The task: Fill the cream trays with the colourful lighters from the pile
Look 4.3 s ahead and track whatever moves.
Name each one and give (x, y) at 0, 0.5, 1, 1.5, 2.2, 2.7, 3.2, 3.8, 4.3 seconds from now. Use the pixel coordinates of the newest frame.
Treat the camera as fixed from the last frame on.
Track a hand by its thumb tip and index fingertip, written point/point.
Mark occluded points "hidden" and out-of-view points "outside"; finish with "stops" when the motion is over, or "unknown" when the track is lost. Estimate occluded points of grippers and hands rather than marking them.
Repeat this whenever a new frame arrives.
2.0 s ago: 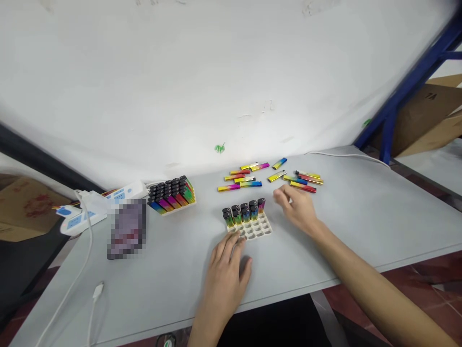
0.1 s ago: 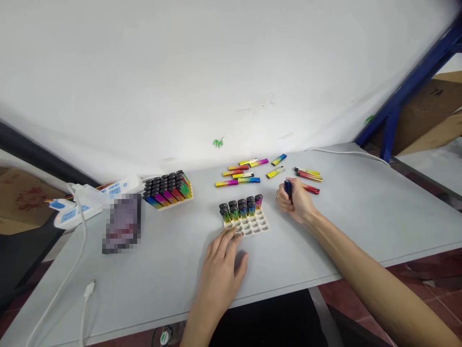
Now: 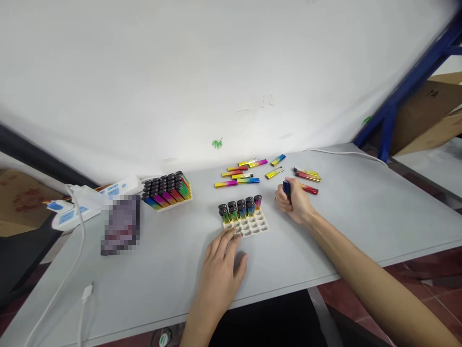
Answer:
blue and yellow lighter: (287, 189) (284, 191) (272, 193) (264, 202) (259, 206) stops
red and yellow lighter: (309, 189) (309, 189) (309, 189) (309, 189) (309, 189) (303, 186) (290, 188) (286, 193) (287, 197)
left hand: (241, 254)/(242, 237) (241, 254)/(242, 237) (241, 254)/(242, 237) (241, 254)/(241, 237) (241, 254)/(241, 237) (235, 250)/(237, 237) stops
right hand: (284, 176)/(289, 196) (281, 178)/(284, 197) (271, 192)/(269, 190) (263, 207)/(268, 197) (276, 184)/(275, 193) (303, 189)/(308, 190) (292, 176)/(288, 178) (288, 177)/(277, 194) (285, 181)/(286, 203)

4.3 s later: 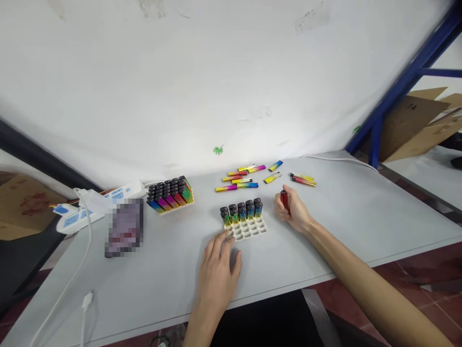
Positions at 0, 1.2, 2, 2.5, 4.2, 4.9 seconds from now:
red and yellow lighter: (284, 199) (272, 208) (232, 221) (231, 224) stops
right hand: (283, 185)/(285, 207) (276, 203)/(268, 208) (229, 225)/(231, 218) (234, 228)/(236, 228) (284, 178)/(283, 197) (284, 179)/(285, 196)

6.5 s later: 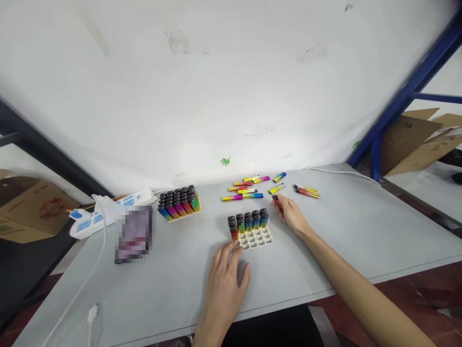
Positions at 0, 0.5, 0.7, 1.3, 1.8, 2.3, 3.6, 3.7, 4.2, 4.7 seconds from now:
red and yellow lighter: (278, 204) (281, 200) (264, 211) (243, 230) (243, 233) stops
red and yellow lighter: (308, 193) (308, 193) (308, 193) (308, 193) (308, 193) (303, 192) (291, 203) (291, 203) (291, 203) (287, 202)
right hand: (278, 193)/(272, 207) (276, 195)/(280, 199) (267, 208)/(269, 201) (247, 231)/(242, 226) (259, 210)/(258, 213) (303, 195)/(304, 192) (289, 193)/(293, 211) (290, 194)/(293, 210) (290, 193)/(293, 210) (290, 192)/(280, 206)

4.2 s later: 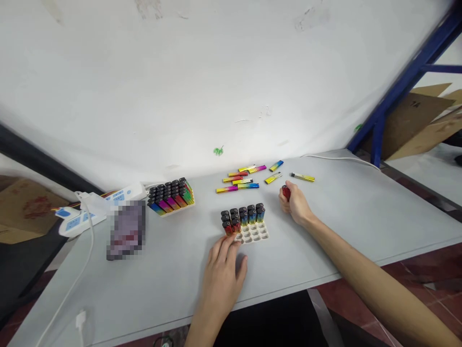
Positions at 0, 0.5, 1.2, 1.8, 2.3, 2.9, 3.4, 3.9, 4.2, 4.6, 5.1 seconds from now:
red and yellow lighter: (286, 193) (282, 192) (254, 219) (244, 224) stops
red and yellow lighter: (238, 174) (238, 174) (238, 174) (238, 174) (238, 174) (235, 176) (233, 172) (260, 178) (271, 190) (274, 191) (273, 194)
right hand: (285, 182)/(289, 199) (285, 181)/(275, 197) (254, 221)/(257, 212) (247, 225)/(246, 218) (252, 183)/(251, 183) (233, 175)/(236, 176) (231, 174)/(231, 172) (262, 181)/(260, 173) (269, 184)/(269, 188) (271, 187)/(265, 191) (274, 186)/(263, 194)

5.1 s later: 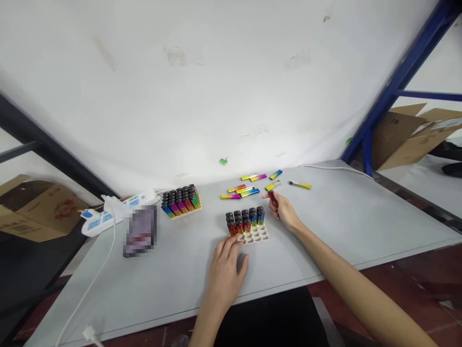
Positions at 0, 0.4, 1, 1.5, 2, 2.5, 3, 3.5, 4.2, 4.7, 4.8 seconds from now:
red and yellow lighter: (273, 199) (272, 201) (274, 200) (278, 202) (279, 201) (279, 201) (274, 204) (270, 209) (255, 223) stops
right hand: (273, 191)/(264, 199) (269, 194)/(267, 199) (276, 189)/(269, 204) (279, 192)/(280, 208) (279, 193)/(281, 207) (278, 193)/(281, 207) (275, 191)/(269, 203) (271, 206)/(272, 205) (259, 218)/(263, 214) (273, 191)/(274, 186) (273, 190)/(275, 184)

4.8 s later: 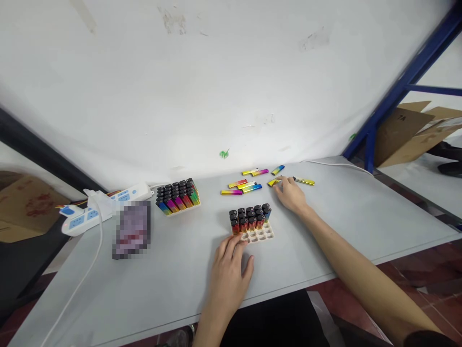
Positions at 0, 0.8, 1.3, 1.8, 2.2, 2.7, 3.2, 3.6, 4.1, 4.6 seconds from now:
red and yellow lighter: (238, 183) (238, 183) (238, 183) (236, 185) (254, 180) (281, 193) (282, 190) (282, 190) (285, 195) (283, 194)
right hand: (276, 185)/(277, 179) (299, 185)/(299, 182) (286, 183)/(284, 178) (243, 182)/(243, 183) (256, 171)/(255, 173) (278, 184)/(270, 189) (279, 184)/(269, 192) (279, 183)/(275, 199) (279, 184)/(284, 203) (282, 183)/(275, 200)

